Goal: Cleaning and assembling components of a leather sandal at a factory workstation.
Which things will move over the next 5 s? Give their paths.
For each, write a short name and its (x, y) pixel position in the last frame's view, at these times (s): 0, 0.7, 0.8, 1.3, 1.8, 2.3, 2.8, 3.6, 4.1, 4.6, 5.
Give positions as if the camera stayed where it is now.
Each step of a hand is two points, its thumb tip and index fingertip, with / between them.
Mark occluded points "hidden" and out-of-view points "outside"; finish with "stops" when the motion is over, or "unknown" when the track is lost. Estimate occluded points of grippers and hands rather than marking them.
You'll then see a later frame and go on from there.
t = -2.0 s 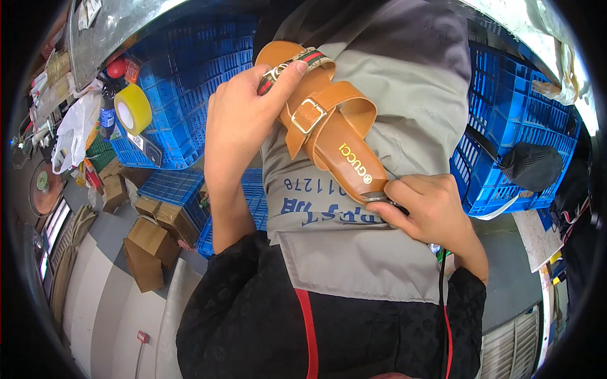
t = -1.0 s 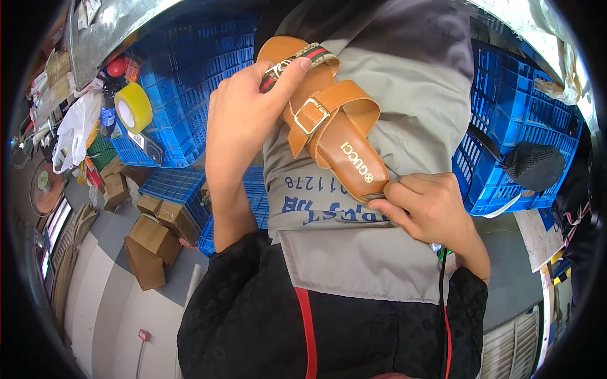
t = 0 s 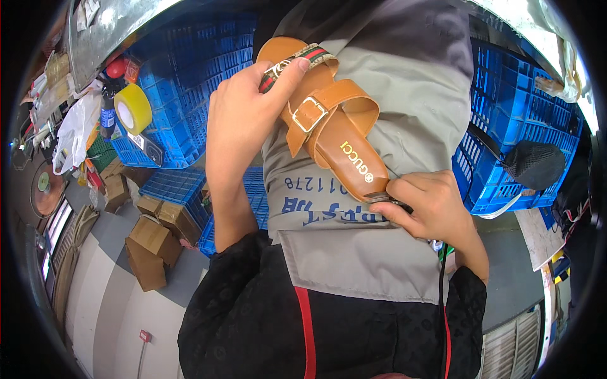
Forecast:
tan leather sandal: (326, 117) (327, 116) (327, 116) (327, 116) (327, 117) (328, 116) (327, 116) (323, 113) (288, 14) outside outside
small black thread snips: (392, 201) (392, 199) (392, 199) (391, 198) (387, 198) (387, 198) (390, 198) (386, 194) (444, 169) (546, 91) hidden
left hand: (302, 63)/(274, 96) (303, 62)/(278, 92) (303, 62)/(278, 91) (304, 62)/(279, 92) (305, 62)/(280, 90) (304, 62)/(281, 89) (304, 62)/(279, 90) (299, 64)/(278, 85) outside/(195, 34) unknown
right hand: (376, 207)/(402, 203) (378, 206)/(403, 202) (377, 205)/(403, 201) (377, 206)/(403, 200) (377, 207)/(402, 201) (377, 208)/(404, 202) (376, 207)/(404, 199) (383, 205)/(406, 198) (424, 187)/(434, 170) (558, 109)/(559, 102) unknown

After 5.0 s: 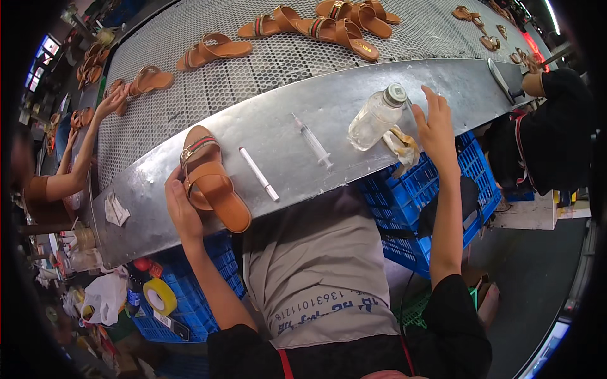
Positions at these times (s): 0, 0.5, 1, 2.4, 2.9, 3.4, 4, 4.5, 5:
stained white cloth: (402, 149) (409, 155) (399, 217) (371, 236) (368, 221) (364, 218) (354, 222) (356, 223) (372, 226)
left hand: (173, 179)/(181, 166) (297, 240)/(305, 226) (385, 211)/(381, 212) (363, 216)/(359, 217) (360, 211)/(354, 215) (358, 208)/(356, 215) (356, 205)/(356, 213) (360, 209)/(356, 218) (358, 223)/(357, 223)
right hand: (417, 108)/(421, 100) (432, 150)/(428, 150) (408, 194)/(399, 203) (365, 242)/(361, 238) (365, 227)/(365, 215) (364, 223)/(368, 208) (364, 222)/(364, 215) (369, 222)/(369, 217) (382, 210)/(381, 213)

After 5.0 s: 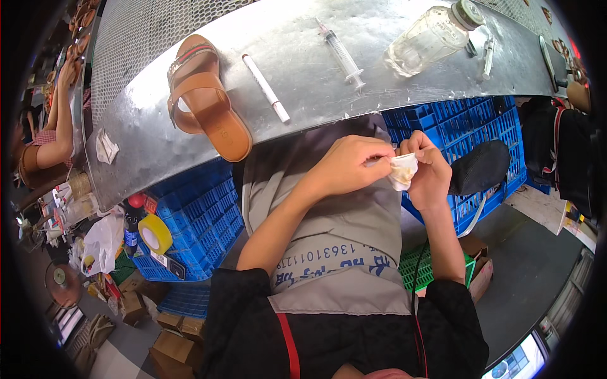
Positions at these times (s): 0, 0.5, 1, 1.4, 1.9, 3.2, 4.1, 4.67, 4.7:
stained white cloth: (402, 170) (391, 173) (405, 161) (419, 167) (444, 159) (428, 162) (430, 160) (412, 156) (414, 157)
clear plastic bottle with cap: (432, 40) (432, 40) (432, 40) (432, 40) (450, 50) (401, 191) (430, 29) stops
left hand: (387, 162)/(385, 162) (384, 151)/(374, 161) (393, 146)/(387, 144) (413, 123)/(400, 81) (472, 95)/(448, 27) (415, 189)/(411, 187) (400, 77)/(384, 30) (229, 143)/(246, 110) (234, 143)/(251, 109)
right hand: (418, 153)/(416, 156) (402, 157)/(399, 164) (428, 141)/(419, 140) (469, 133)/(469, 139) (482, 147)/(477, 143) (431, 162)/(425, 145) (456, 145)/(451, 129) (430, 151)/(424, 134) (431, 152)/(424, 135)

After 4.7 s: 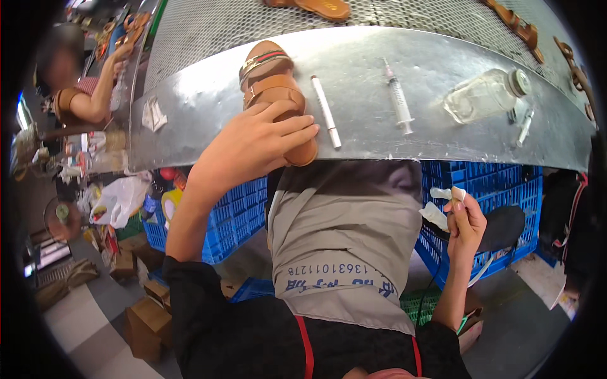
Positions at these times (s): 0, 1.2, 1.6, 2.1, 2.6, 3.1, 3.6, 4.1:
tan leather sandal: (280, 100) (352, 112) stops
stained white cloth: (441, 206) (412, 163) (408, 162) (418, 160) (425, 165) (414, 162) (417, 158) (423, 164)
left hand: (290, 150)/(315, 124) (343, 101)/(367, 87) (342, 103)/(366, 90) (341, 106)/(366, 89) (347, 102)/(373, 88) stops
right hand: (457, 205)/(455, 188) (413, 181)/(395, 161) (414, 180)/(394, 161) (424, 177)/(402, 156) (429, 181)/(406, 166) (425, 181)/(401, 161) (425, 179)/(401, 161) (431, 185)/(405, 166)

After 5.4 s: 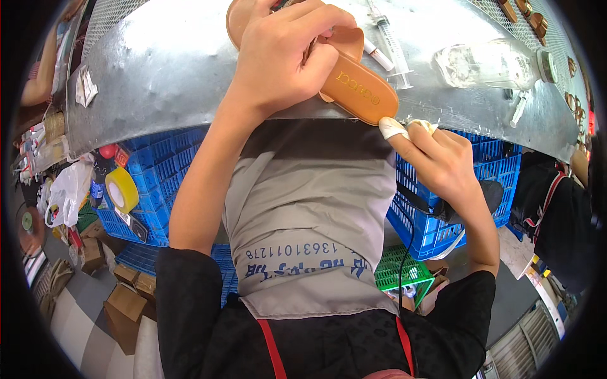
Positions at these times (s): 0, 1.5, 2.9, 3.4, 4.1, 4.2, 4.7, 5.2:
tan leather sandal: (320, 60) (317, 61) (343, 62) (346, 62) (345, 66) stops
stained white cloth: (406, 127) (518, 79) (507, 135) (448, 147) (430, 127) (425, 125) (424, 119) (430, 123)
clear plastic bottle with cap: (492, 66) (486, 68) (501, 85) stops
left hand: (317, 45)/(349, 27) (319, 54)/(342, 41) (340, 49)/(367, 38) (346, 48)/(370, 37) (349, 45)/(372, 40) (350, 45)/(373, 39) (349, 44)/(372, 39) (342, 47)/(372, 37)
right hand: (411, 150)/(389, 126) (498, 74)/(528, 73) (520, 87)/(546, 95) (474, 136)/(473, 113) (427, 158)/(406, 134) (421, 156)/(399, 134) (423, 147)/(399, 131) (431, 157)/(407, 140)

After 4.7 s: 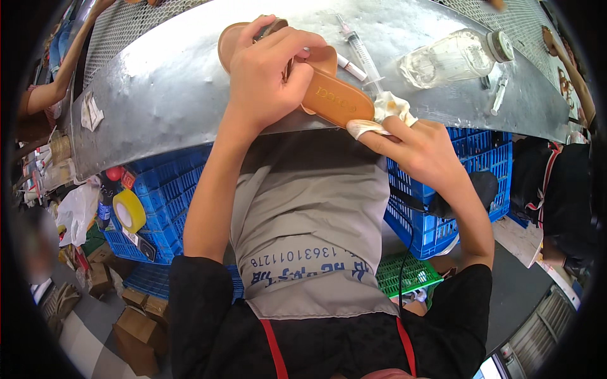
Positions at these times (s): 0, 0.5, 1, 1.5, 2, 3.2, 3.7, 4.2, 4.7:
right hand: (393, 141)/(363, 128) (402, 149)/(372, 135) (392, 152)/(367, 138) (389, 152)/(358, 135) (395, 148)/(365, 127) (392, 152)/(366, 138) (381, 147)/(382, 129) (376, 147)/(376, 132) (368, 152)/(366, 135)

